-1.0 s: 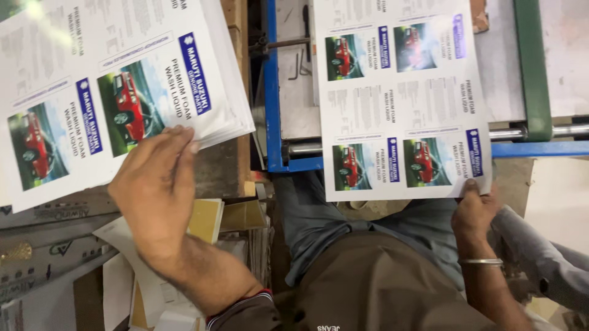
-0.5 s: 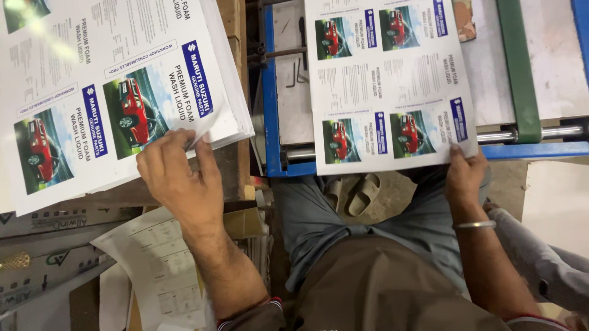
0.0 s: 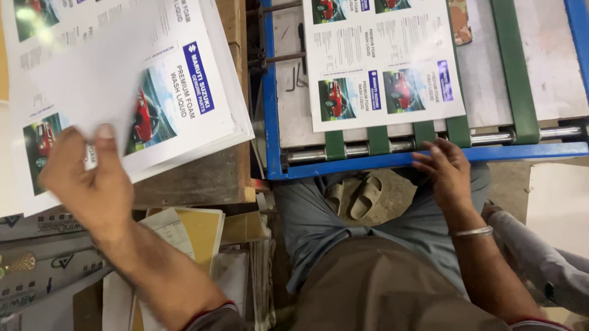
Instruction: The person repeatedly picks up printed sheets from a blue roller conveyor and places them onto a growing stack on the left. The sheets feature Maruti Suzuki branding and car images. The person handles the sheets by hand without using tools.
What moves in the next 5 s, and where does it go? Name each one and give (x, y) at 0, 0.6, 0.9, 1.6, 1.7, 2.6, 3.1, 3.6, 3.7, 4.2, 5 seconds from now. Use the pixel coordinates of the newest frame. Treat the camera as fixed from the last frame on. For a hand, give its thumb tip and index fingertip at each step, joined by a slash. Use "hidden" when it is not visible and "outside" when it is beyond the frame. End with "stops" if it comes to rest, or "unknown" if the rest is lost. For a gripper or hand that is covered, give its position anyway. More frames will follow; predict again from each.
printed car label sheet: (83, 78) (296, 69) (367, 65) (388, 95) (387, 90) (380, 46) (380, 46) hidden hidden hidden hidden
printed car label sheet: (179, 83) (179, 83) (179, 83) (113, 80) (114, 78) (170, 85) (333, 79) (393, 81) (388, 90) (385, 89) (380, 51)
printed car label sheet: hidden hidden hidden hidden hidden (40, 131) (40, 131) (128, 75) (126, 74) (101, 77) (107, 90)
left hand: (118, 128)/(118, 127) (314, 189)/(288, 154) (202, 136)/(196, 123) (188, 119)/(174, 115) (191, 119)/(176, 116) (275, 148)/(271, 127) (252, 166)/(224, 138) (192, 131)/(188, 130) (189, 132)/(181, 132) (171, 121)/(148, 116) (182, 128)/(180, 107)
right hand: (434, 145)/(433, 134) (395, 108)/(396, 90) (444, 120)/(448, 112) (445, 180)/(444, 171) (443, 175)/(441, 166) (357, 153)/(343, 134) (426, 116)/(433, 102) (456, 155)/(465, 140) (452, 171)/(459, 157) (449, 164)/(453, 152) (391, 144)/(379, 127)

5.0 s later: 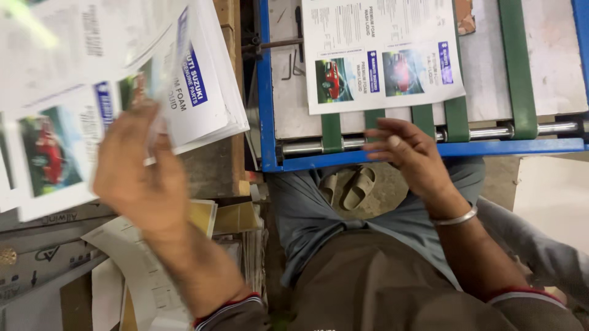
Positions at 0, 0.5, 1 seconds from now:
printed car label sheet: (83, 83) (315, 72) (402, 54)
left hand: (171, 124)/(168, 101) (359, 264)/(361, 218) (379, 306)/(392, 295)
right hand: (391, 140)/(379, 122) (406, 108)/(407, 88) (461, 127)/(471, 117)

